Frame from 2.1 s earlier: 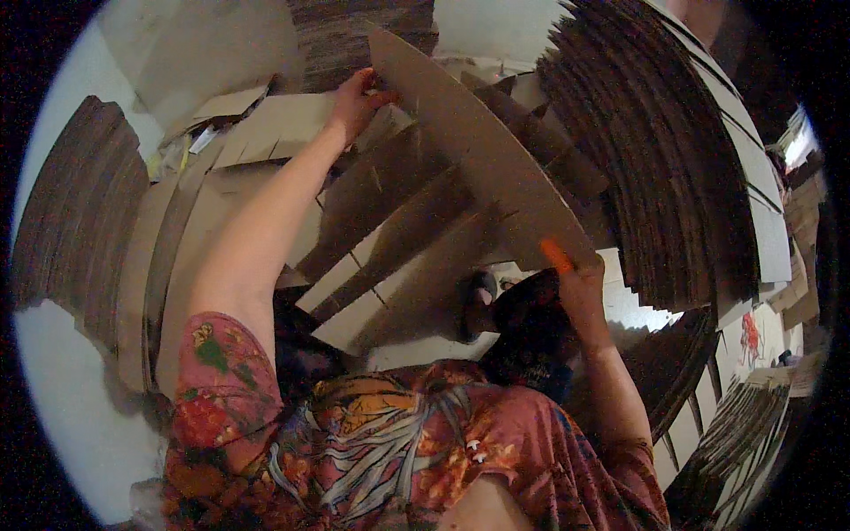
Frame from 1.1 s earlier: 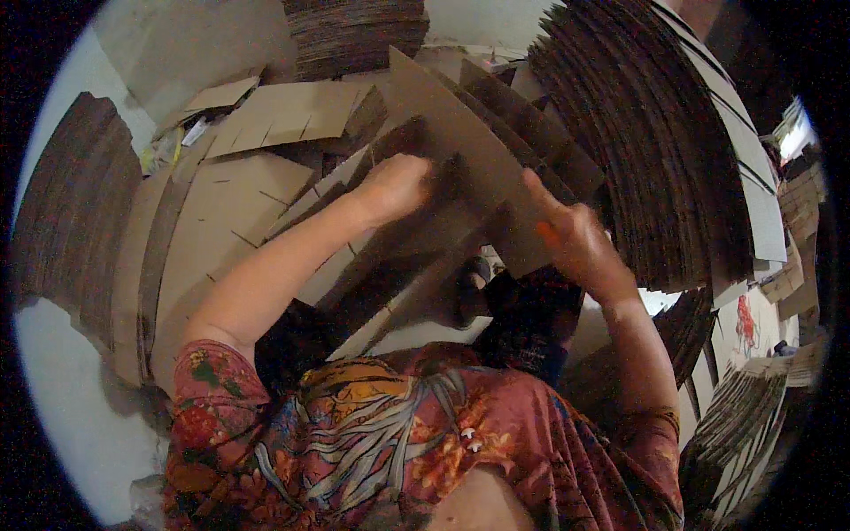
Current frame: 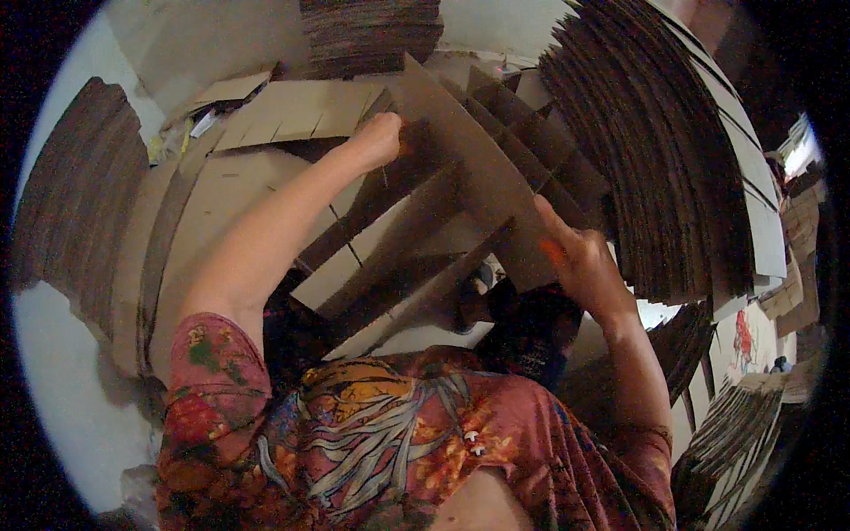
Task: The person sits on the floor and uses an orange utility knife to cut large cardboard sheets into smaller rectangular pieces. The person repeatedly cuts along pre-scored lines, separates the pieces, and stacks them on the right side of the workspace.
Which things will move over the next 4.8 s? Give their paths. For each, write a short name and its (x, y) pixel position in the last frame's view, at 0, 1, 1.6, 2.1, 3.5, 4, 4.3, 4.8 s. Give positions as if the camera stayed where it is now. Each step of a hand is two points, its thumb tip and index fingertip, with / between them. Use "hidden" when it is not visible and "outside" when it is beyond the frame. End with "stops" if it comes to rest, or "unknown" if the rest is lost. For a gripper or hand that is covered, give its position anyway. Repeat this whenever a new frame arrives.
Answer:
cardboard divider grid: (438, 206) (399, 203) (410, 209) (415, 185) (396, 180) (422, 174) (417, 184) (435, 181)
short slotted cardboard strip: (475, 170) (446, 158) (448, 164) (460, 174) hidden hidden hidden hidden
short slotted cardboard strip: hidden hidden hidden hidden (473, 89) (450, 158) (449, 158) (451, 165)
left hand: (402, 149)/(401, 134) (364, 145)/(363, 133) (400, 200)/(394, 194) (397, 153)/(388, 146) (284, 223)/(278, 203) (296, 242)/(298, 229) (285, 244)/(288, 230) (350, 230)/(342, 209)
right hand: (552, 248)/(541, 201) (545, 217)/(520, 163) (527, 211)/(504, 163) (518, 228)/(498, 191) (589, 187)/(588, 174) (532, 226)/(534, 213) (531, 221)/(535, 212) (531, 234)/(554, 174)

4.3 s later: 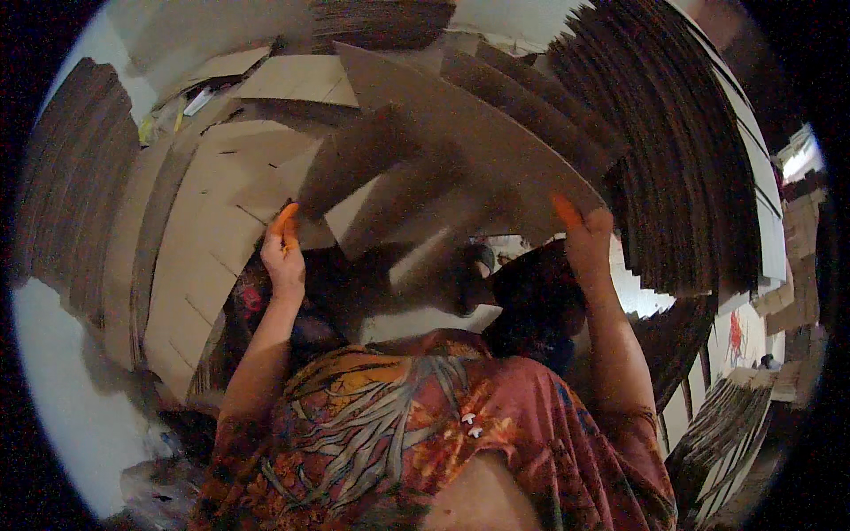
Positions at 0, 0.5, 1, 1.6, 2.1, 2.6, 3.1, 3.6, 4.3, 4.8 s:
cardboard divider grid: (445, 166) (474, 163) (472, 157) (485, 154) (543, 162) (418, 220) (416, 182) (445, 157) (477, 147) (486, 146)
short slotted cardboard strip: (467, 139) (479, 148) (467, 163) (466, 160) (494, 165) hidden hidden hidden hidden hidden
short slotted cardboard strip: hidden hidden hidden hidden (351, 25) (498, 107) (485, 108) (441, 140) (434, 150) (439, 157)
left hand: (290, 225)/(293, 209) (370, 211)/(362, 188) (369, 149)/(356, 132) (346, 106)/(342, 99) (296, 59)/(302, 44) (349, 242)/(345, 209) (335, 231)/(338, 222) (343, 231)/(347, 225) stops
right hand: (550, 208)/(552, 199) (556, 223)/(582, 165) (548, 234)/(528, 197) (527, 228)/(519, 190) (511, 202)/(531, 166) (570, 217)/(559, 206) (587, 225)/(589, 206) (541, 229)/(541, 212) (528, 257)/(529, 246) (530, 267)/(532, 256)

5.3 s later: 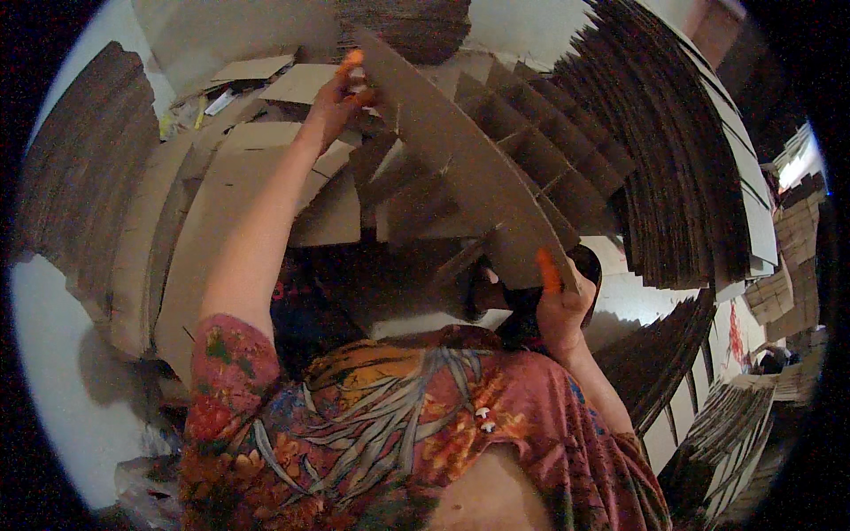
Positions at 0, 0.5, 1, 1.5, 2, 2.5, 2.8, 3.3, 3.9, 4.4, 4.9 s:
cardboard divider grid: (502, 153) (488, 164) (497, 161) (482, 164) (482, 166) (487, 170) (489, 166) (489, 165) (478, 160) (473, 183) (530, 186)
short slotted cardboard strip: (462, 162) (448, 184) (458, 181) (452, 177) (448, 187) (445, 193) (445, 188) (424, 160) (431, 166) (437, 215) hidden
left hand: (367, 90)/(360, 66) (367, 121)/(366, 115) (447, 271)/(444, 259) (427, 252)/(428, 243) (378, 219)/(365, 198) (386, 218)/(380, 209) (390, 220)/(387, 210) (373, 185)/(357, 171) (389, 166)/(393, 130) (346, 194)/(336, 174) (476, 290)/(491, 270)
right hand: (544, 257)/(545, 248) (528, 260)/(528, 247) (526, 258)/(529, 245) (509, 264)/(507, 258) (522, 264)/(539, 225) (523, 274)/(521, 228) (525, 279)/(528, 234) (479, 202)/(478, 141) (481, 213)/(461, 156) (561, 179)/(584, 151) (504, 217)/(513, 189)

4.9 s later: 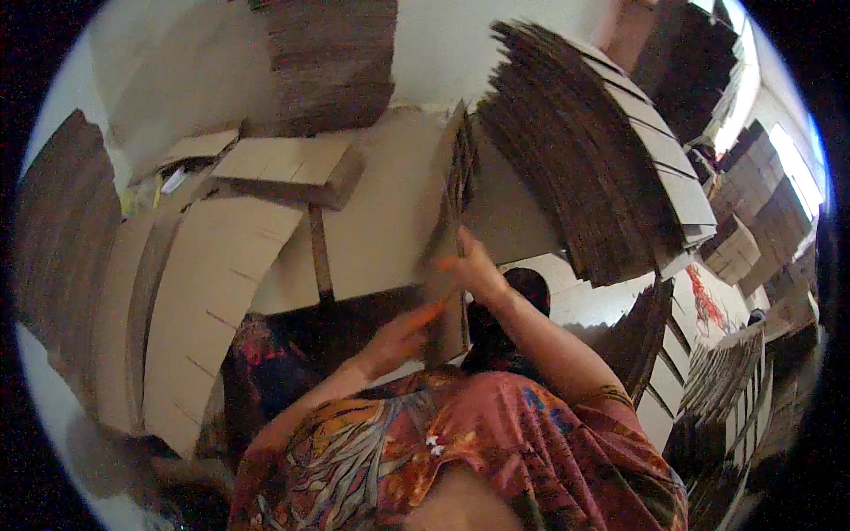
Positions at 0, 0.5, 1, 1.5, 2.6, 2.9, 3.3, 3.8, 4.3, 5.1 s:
cardboard divider grid: (454, 226) (573, 75) (630, 105) (642, 118) (613, 100) (613, 100) (613, 100) hidden hidden hidden
short slotted cardboard strip: (282, 161) (282, 161) (282, 161) (282, 161) (279, 159) (279, 159) (278, 141) (394, 225) (398, 223) (379, 213)
long slotted cardboard strip: (206, 305) (206, 305) (206, 305) (206, 305) (206, 305) (206, 305) (206, 305) (206, 305) (208, 285) (373, 317)
left hand: (427, 329)/(437, 309) (394, 336)/(393, 330) (394, 346)/(397, 344) (389, 359)/(391, 352) (303, 183)/(306, 178) (303, 171)/(305, 168) (293, 155)/(294, 149) (321, 282)/(308, 253) (236, 245)/(225, 247) (348, 262)/(339, 250)
right hand: (437, 259)/(442, 232) (617, 169)/(614, 99) (624, 122)/(617, 106) (622, 136)/(626, 109) (427, 335)/(421, 323) (424, 335)/(419, 324) (424, 324)/(420, 311) (463, 279)/(462, 278) (460, 284)/(462, 283) (446, 275)/(445, 272)

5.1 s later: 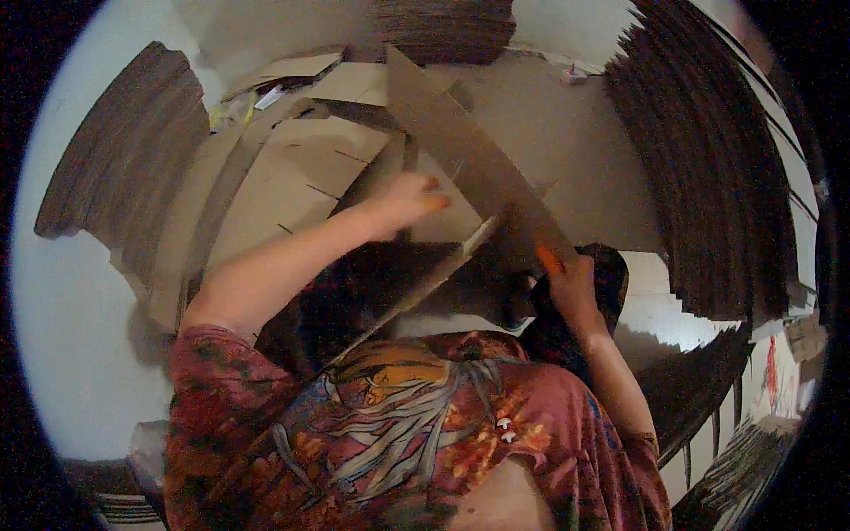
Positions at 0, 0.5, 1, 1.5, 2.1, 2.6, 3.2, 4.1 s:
short slotted cardboard strip: (475, 159) (453, 178) (452, 165) (465, 177) (470, 171) (480, 171) (512, 157) (578, 138)
long slotted cardboard strip: (425, 289) (413, 274) (409, 307) (436, 307) (433, 311) (444, 316) (443, 306) (502, 248)
long slotted cardboard strip: (279, 192) (278, 199) (287, 211) (383, 275) (416, 261) (420, 261) (441, 252) (483, 223)
long slotted cardboard strip: hidden hidden hidden (286, 183) (295, 222) (344, 248) (368, 237) (465, 202)
short slotted cardboard strip: (352, 84) (352, 84) (352, 84) (352, 84) (352, 84) (352, 84) (352, 84) (387, 89)
left hand: (437, 205)/(431, 189) (345, 182)/(333, 173) (326, 160)/(326, 156) (453, 194)/(454, 189) (353, 161)/(351, 160) (414, 155)/(411, 148) (429, 140)/(431, 134) (411, 127)/(413, 99)
right hand: (539, 247)/(539, 243) (526, 233)/(538, 214) (512, 200)/(507, 180) (523, 220)/(518, 201) (539, 229)/(532, 195) (549, 223)/(537, 194) (569, 225)/(563, 193) (611, 168)/(602, 143)

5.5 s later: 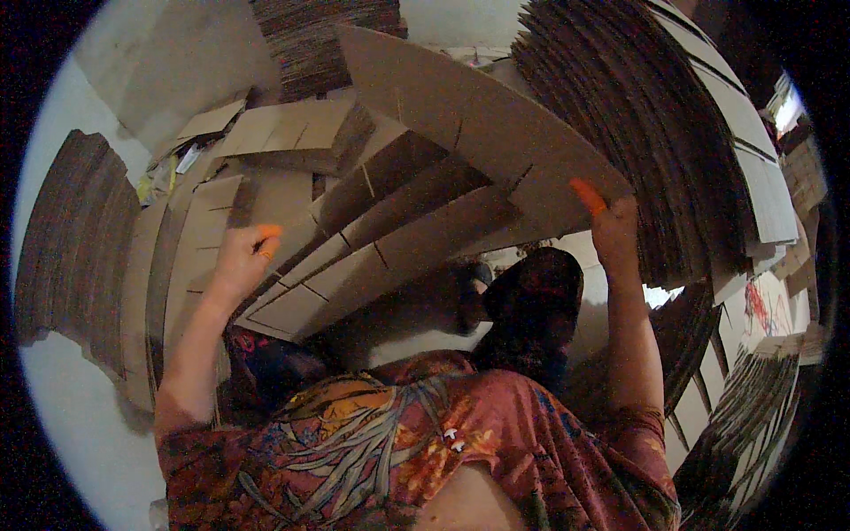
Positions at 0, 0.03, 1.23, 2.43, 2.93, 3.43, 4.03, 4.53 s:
short slotted cardboard strip: hidden hidden (517, 146) (491, 130) (487, 117) hidden hidden (492, 123)
long slotted cardboard strip: (392, 265) (392, 265) (424, 285) (430, 287) (437, 251) (386, 292) stops
long slotted cardboard strip: (379, 228) (379, 228) (389, 262) (385, 251) (393, 231) (374, 256) stops
long slotted cardboard strip: (345, 206) (345, 206) (345, 225) (340, 217) (341, 201) (330, 216) stops
short slotted cardboard strip: (485, 126) (488, 127) (484, 163) (460, 174) (466, 159) hidden hidden (472, 145)
short slotted cardboard strip: (286, 127) (286, 127) (286, 127) (286, 127) (268, 138) (421, 120) (445, 137) (430, 172)
left hand: (274, 239)/(278, 230) (273, 238)/(276, 230) (449, 188)/(435, 174) (319, 154)/(313, 145) (311, 133)/(313, 131) (415, 194)/(441, 168) (335, 99)/(330, 89) (354, 134)/(339, 129)
right hand: (576, 188)/(579, 172) (577, 188)/(581, 174) (550, 237)/(552, 230) (531, 232)/(533, 225) (533, 197)/(548, 184) (532, 147)/(526, 130) (554, 212)/(555, 192) (525, 244)/(539, 210)

